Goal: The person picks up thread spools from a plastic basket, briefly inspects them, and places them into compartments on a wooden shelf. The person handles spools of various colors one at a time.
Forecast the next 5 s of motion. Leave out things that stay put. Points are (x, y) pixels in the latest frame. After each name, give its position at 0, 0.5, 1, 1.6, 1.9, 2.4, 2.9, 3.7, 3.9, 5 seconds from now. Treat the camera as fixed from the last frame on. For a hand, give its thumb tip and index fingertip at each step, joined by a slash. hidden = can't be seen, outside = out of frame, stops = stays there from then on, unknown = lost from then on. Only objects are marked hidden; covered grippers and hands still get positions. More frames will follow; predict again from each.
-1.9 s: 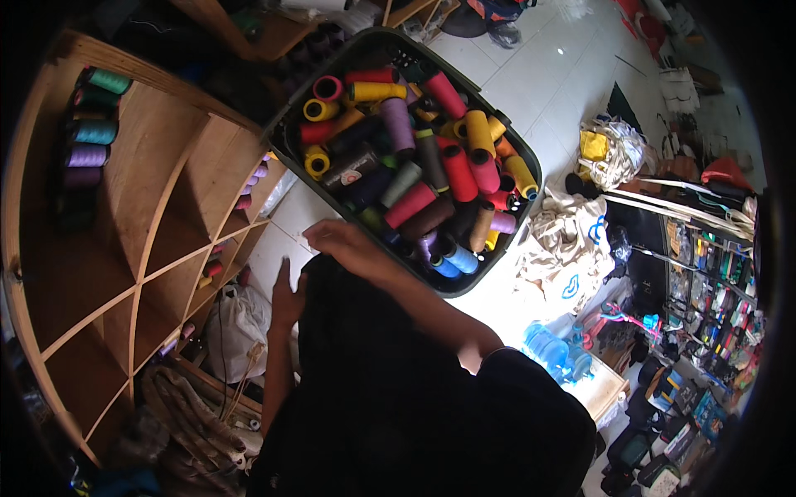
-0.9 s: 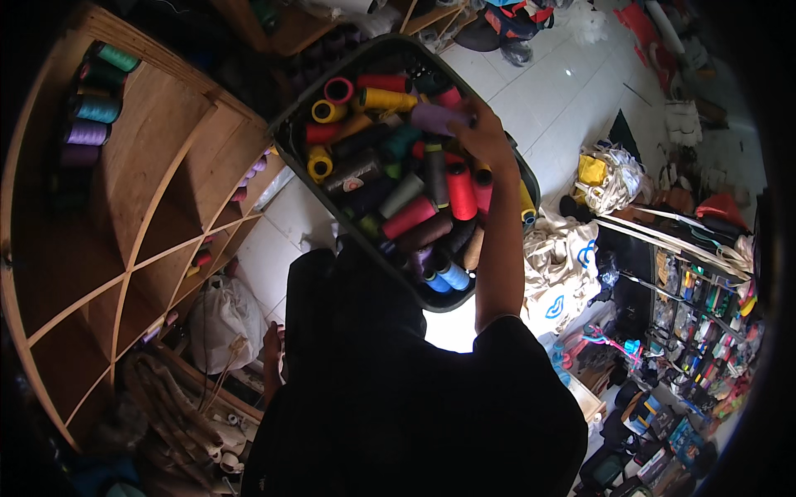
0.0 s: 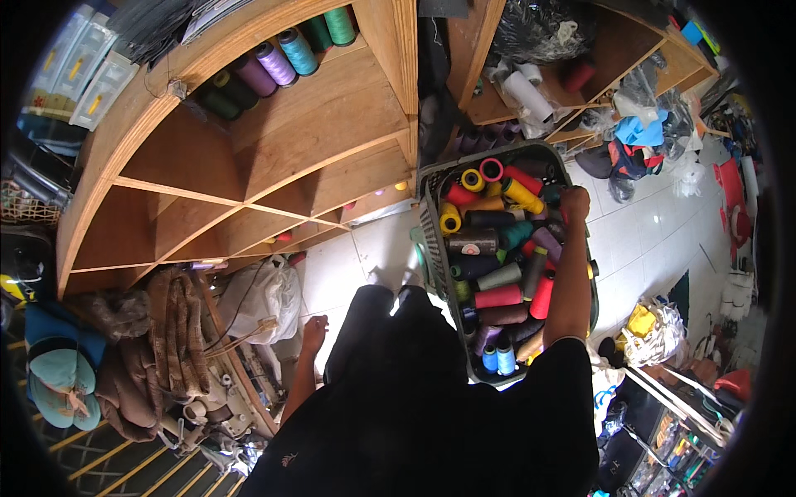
teal thread spool: hidden (545, 190) (380, 217) (334, 211) (325, 208) (309, 218) (323, 220) (313, 224) (321, 225) (332, 233)
left hand: (325, 315)/(325, 320) (378, 253)/(379, 236) (347, 248)/(354, 222) (329, 261)/(306, 239) (322, 255)/(297, 241) (260, 255)/(295, 246) (272, 255)/(304, 250) (268, 262)/(309, 241) (268, 255)/(324, 239) (290, 256)/(346, 249)
right hand: (559, 191)/(567, 193) (574, 209)/(580, 214) (430, 243)/(452, 195) (349, 246)/(358, 242) (349, 264)/(353, 265) (364, 237)/(365, 226) (343, 244)/(342, 229) (349, 246)/(356, 242) (348, 252)/(353, 248) (376, 234)/(382, 229)

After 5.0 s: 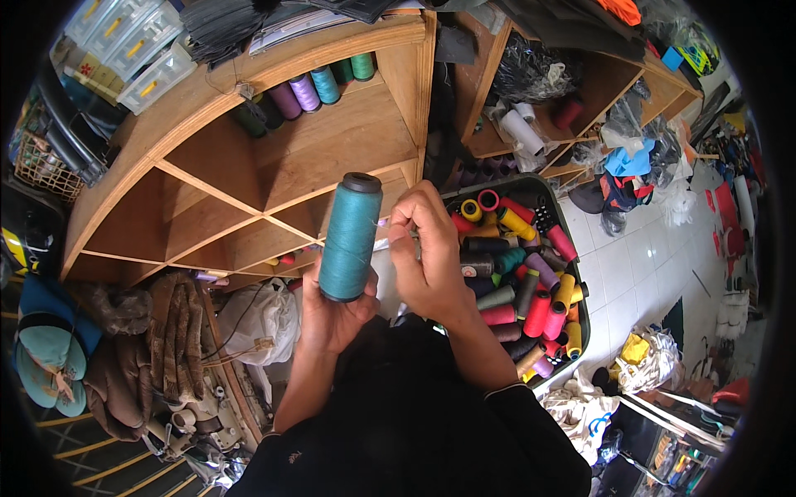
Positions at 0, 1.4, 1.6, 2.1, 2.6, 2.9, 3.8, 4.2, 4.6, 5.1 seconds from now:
teal thread spool: (350, 237) (364, 243) (372, 252) (367, 266) (356, 260) (341, 257) (358, 212) (361, 86) (355, 65) (350, 67)
left hand: (310, 255)/(360, 252) (322, 264)/(349, 255) (330, 259)/(370, 264) (374, 297)/(364, 275) (366, 292)/(351, 268) (353, 288)/(336, 266) (374, 247)/(347, 219) (367, 126)/(346, 97) (363, 97)/(353, 79) (358, 97)/(344, 81)
right hand: (392, 231)/(398, 227) (360, 259)/(364, 217) (376, 264)/(373, 225) (377, 277)/(381, 250) (357, 268)/(367, 235) (375, 255)/(377, 238) (348, 254)/(370, 210) (354, 110)/(366, 88) (366, 61)/(363, 62) (350, 74)/(359, 58)

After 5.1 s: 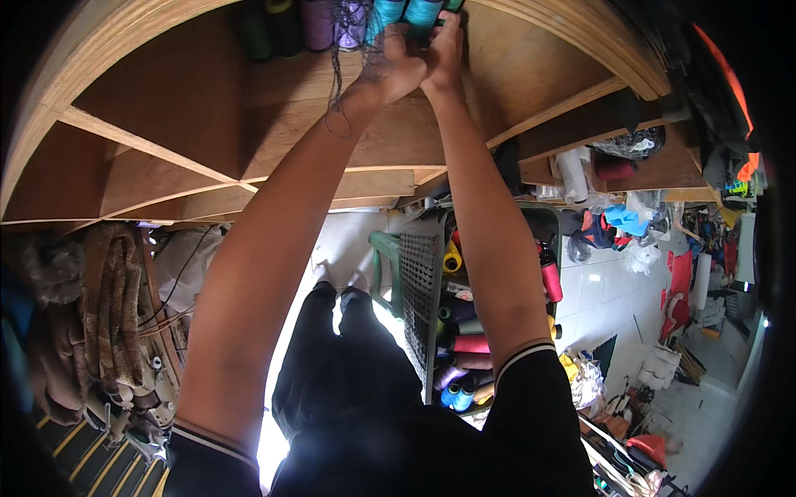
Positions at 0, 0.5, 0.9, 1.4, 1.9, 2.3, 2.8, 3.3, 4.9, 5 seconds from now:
left hand: (419, 53)/(403, 25) (428, 64)/(412, 45) (433, 331)/(423, 260) (308, 268)/(365, 263) (367, 307)/(369, 272) (331, 267)/(363, 264) (394, 339)/(403, 298) (260, 315)/(257, 314) (256, 310)/(253, 309) (256, 308)/(253, 306)
right hand: (420, 21)/(435, 6) (440, 25)/(450, 20) (415, 250)/(356, 235) (334, 319)/(340, 265) (421, 278)/(374, 263) (337, 306)/(335, 267) (413, 267)/(361, 264) (485, 320)/(492, 314) (502, 345)/(513, 327) (493, 351)/(503, 332)

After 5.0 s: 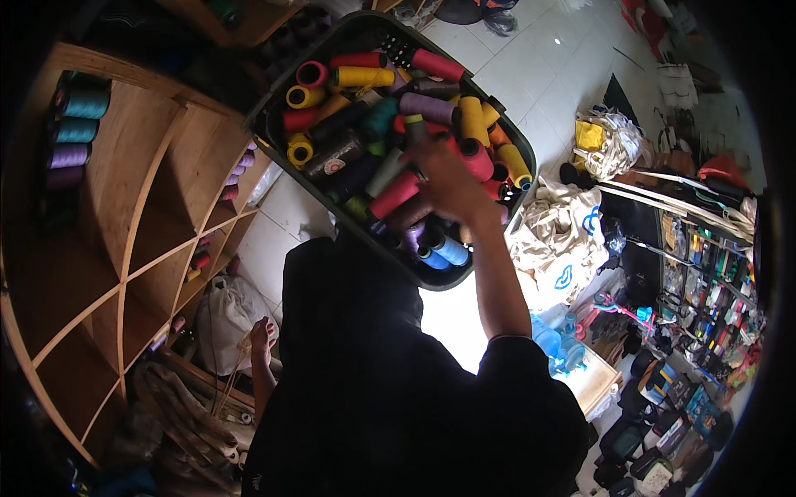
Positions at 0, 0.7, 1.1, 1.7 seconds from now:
light blue thread spool: (451, 251) (449, 249) (379, 187) (187, 247)
left hand: (264, 316)/(266, 316) (266, 296)/(267, 295) (275, 246)/(271, 222) (222, 290)/(179, 266)
right hand: (423, 186)/(412, 160) (442, 256)/(447, 229) (419, 176)/(423, 119) (225, 233)/(187, 219)

